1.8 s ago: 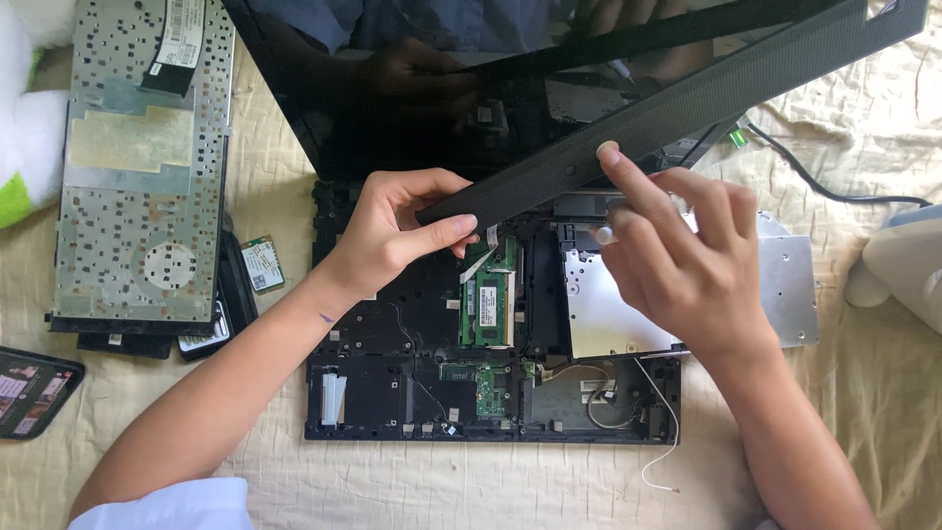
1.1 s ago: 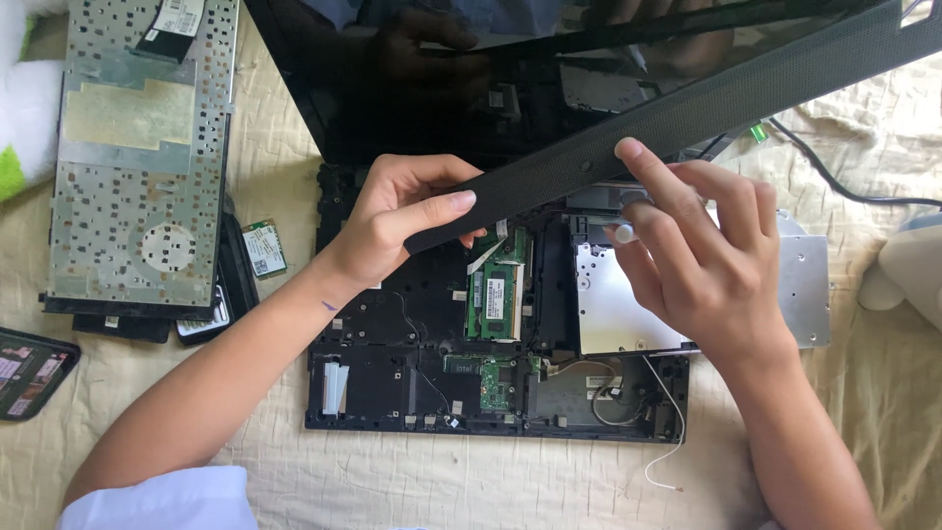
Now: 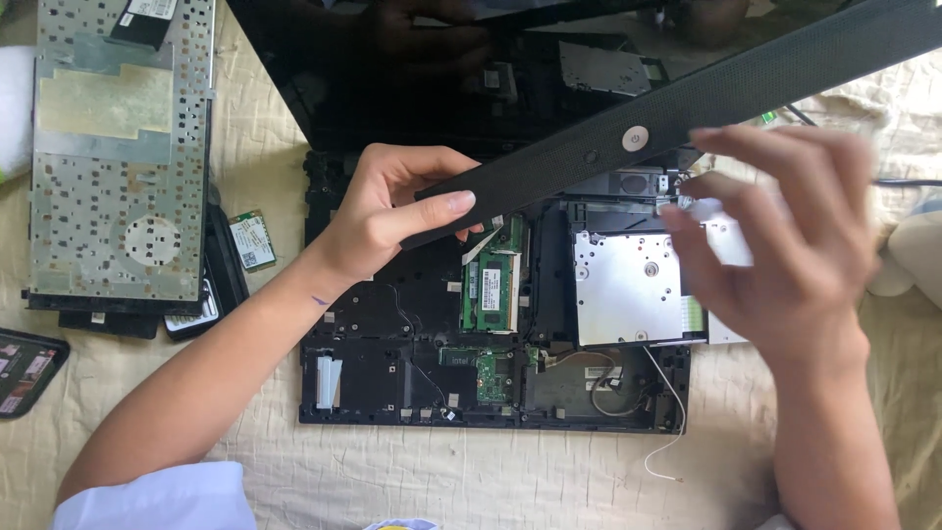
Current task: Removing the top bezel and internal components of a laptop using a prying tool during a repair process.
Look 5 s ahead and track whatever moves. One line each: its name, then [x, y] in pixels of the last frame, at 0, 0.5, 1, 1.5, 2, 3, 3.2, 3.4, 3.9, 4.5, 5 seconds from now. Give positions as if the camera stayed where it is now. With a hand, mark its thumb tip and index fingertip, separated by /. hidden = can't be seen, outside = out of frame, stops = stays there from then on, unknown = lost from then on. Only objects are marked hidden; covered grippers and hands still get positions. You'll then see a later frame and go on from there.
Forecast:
white pen-style screwdriver: [704, 211] [672, 245] [652, 234] [649, 233] [657, 268] [633, 240] [632, 239] [628, 240] [623, 236] [617, 234] [637, 255]
left hand: [467, 206]/[496, 196] [444, 199]/[469, 192] [449, 205]/[474, 195] [454, 212]/[479, 198] [461, 215]/[485, 201] [465, 222]/[490, 205] stops
right hand: [667, 189]/[697, 196] [641, 256]/[659, 241] [626, 241]/[641, 228] [624, 241]/[633, 229] [628, 247]/[615, 237] [616, 235]/[608, 213] [618, 235]/[606, 213] [619, 239]/[607, 211] [619, 241]/[599, 207] [617, 237]/[612, 220] [605, 226]/[606, 194]

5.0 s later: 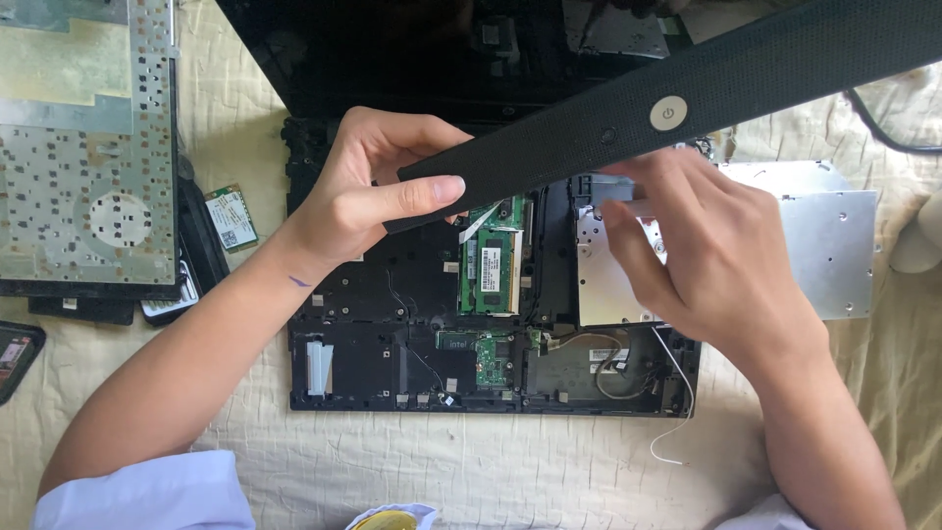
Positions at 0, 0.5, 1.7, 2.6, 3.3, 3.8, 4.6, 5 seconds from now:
long black bezel strip with power button: [674, 109] [674, 110] [675, 110] [674, 109] [632, 188] [620, 167] [286, 162] [320, 144]
white pen-style screwdriver: [648, 233] [647, 235] [621, 215] [772, 194] [729, 222] [703, 217] [585, 249] [566, 244]
left hand: [456, 196]/[488, 170] [458, 196]/[486, 170] [456, 196]/[488, 170] [446, 199]/[478, 172] [442, 312]/[479, 297] [443, 314]/[495, 289] [459, 270]/[469, 261] [474, 256]/[483, 241]
right hand: [613, 200]/[616, 163] [603, 192]/[617, 175] [603, 218]/[602, 198] [735, 141]/[814, 115] [679, 192]/[715, 171] [650, 200]/[689, 165] [574, 266]/[593, 249] [574, 263]/[563, 245]

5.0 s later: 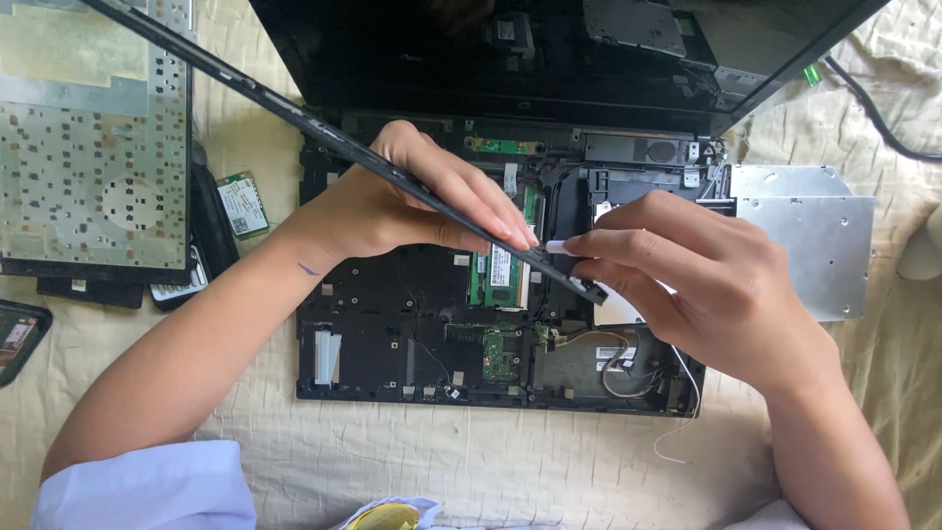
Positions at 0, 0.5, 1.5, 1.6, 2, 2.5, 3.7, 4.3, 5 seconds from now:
long black bezel strip with power button: [331, 138] [343, 139] [379, 162] [403, 162] [510, 164] [564, 155] [530, 197] [511, 241] [513, 247]
white pen-style screwdriver: [581, 247] [588, 219] [660, 198] [696, 192] hidden hidden [649, 147] [591, 208] [588, 213]
left hand: [487, 258]/[498, 244] [495, 241]/[518, 218] [494, 227]/[523, 188] [492, 223]/[520, 190] [491, 214]/[490, 213] [497, 203]/[530, 183] [513, 222]/[520, 199] [512, 257]/[526, 240] [511, 259]/[530, 247]
right hand: [589, 267]/[579, 249] [616, 245]/[596, 228] [659, 222]/[669, 204] [697, 225]/[707, 206] [847, 160]/[824, 178] [873, 126]/[839, 168] [628, 205]/[636, 166] [561, 243]/[582, 231] [567, 246]/[584, 234]

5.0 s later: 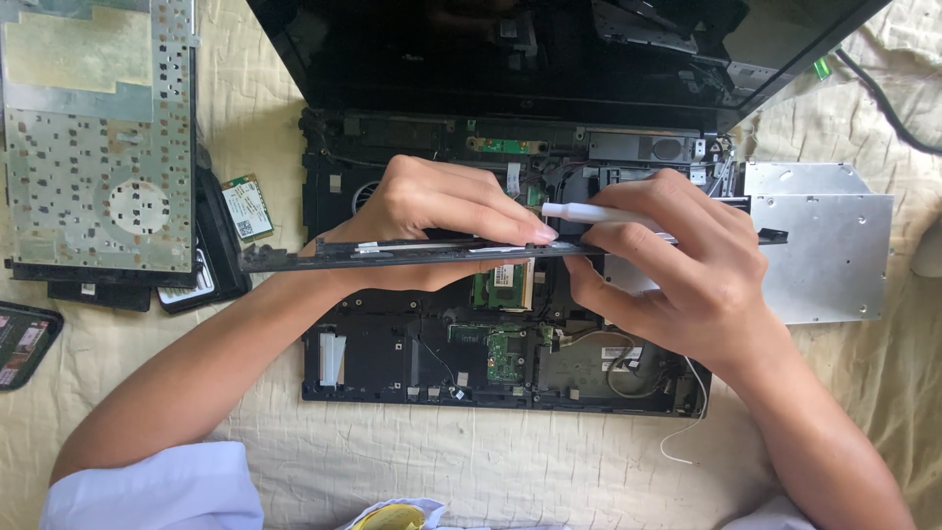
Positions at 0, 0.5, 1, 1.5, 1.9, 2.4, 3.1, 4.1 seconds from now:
long black bezel strip with power button: [523, 250] [522, 250] [521, 246] [562, 227] [639, 201] [699, 202] [693, 205] [694, 217]
white pen-style screwdriver: [601, 215] [599, 214] [602, 214] [624, 200] [704, 187] [753, 173] [878, 173] [624, 279]
left hand: [520, 263]/[540, 251] [522, 263]/[542, 251] [523, 264]/[538, 247] [482, 275]/[515, 173] [463, 164]/[444, 137] [484, 170]/[494, 130] [478, 167]/[474, 134] [484, 182]/[499, 155]
right hand: [577, 248]/[596, 238] [574, 245]/[595, 237] [577, 244]/[599, 239] [608, 222]/[639, 238] [698, 218]/[713, 203] [743, 205]/[752, 190] [867, 165]/[882, 116] [644, 285]/[659, 282]

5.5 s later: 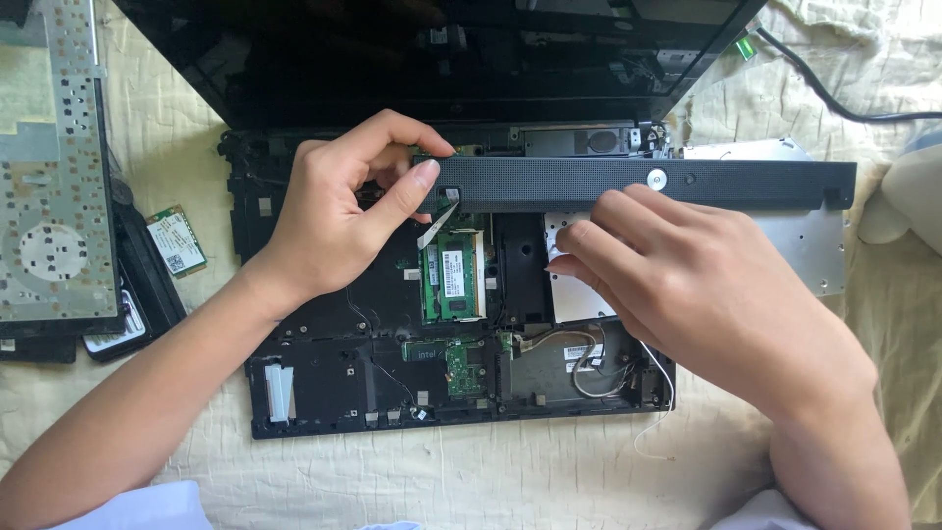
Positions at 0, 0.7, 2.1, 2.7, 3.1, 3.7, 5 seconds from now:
long black bezel strip with power button: [639, 181] [641, 181] [639, 182] [638, 180] [629, 184] [621, 183] [614, 181]
white pen-style screwdriver: [559, 256] hidden [554, 237] hidden hidden hidden hidden
right hand: [568, 265]/[588, 244] [604, 262]/[550, 224] [567, 247]/[567, 219] [592, 260]/[545, 224] [549, 229]/[564, 209] [558, 217]/[565, 195] [580, 260]/[535, 215]

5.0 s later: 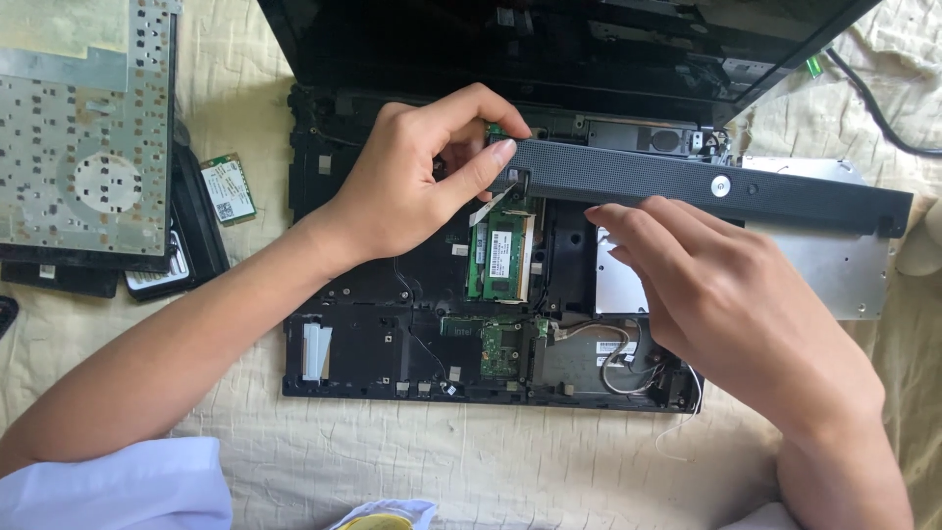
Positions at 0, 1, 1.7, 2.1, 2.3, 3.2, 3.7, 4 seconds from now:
white pen-style screwdriver: hidden [622, 226] [623, 242] [624, 251] [662, 227] [826, 199] [813, 190] [815, 192]
right hand: [644, 263]/[608, 211] [626, 238]/[617, 201] [642, 275]/[635, 258] [621, 249]/[633, 253] [649, 245]/[652, 208] [810, 214]/[816, 192] [804, 206]/[805, 185] [806, 208]/[805, 187]

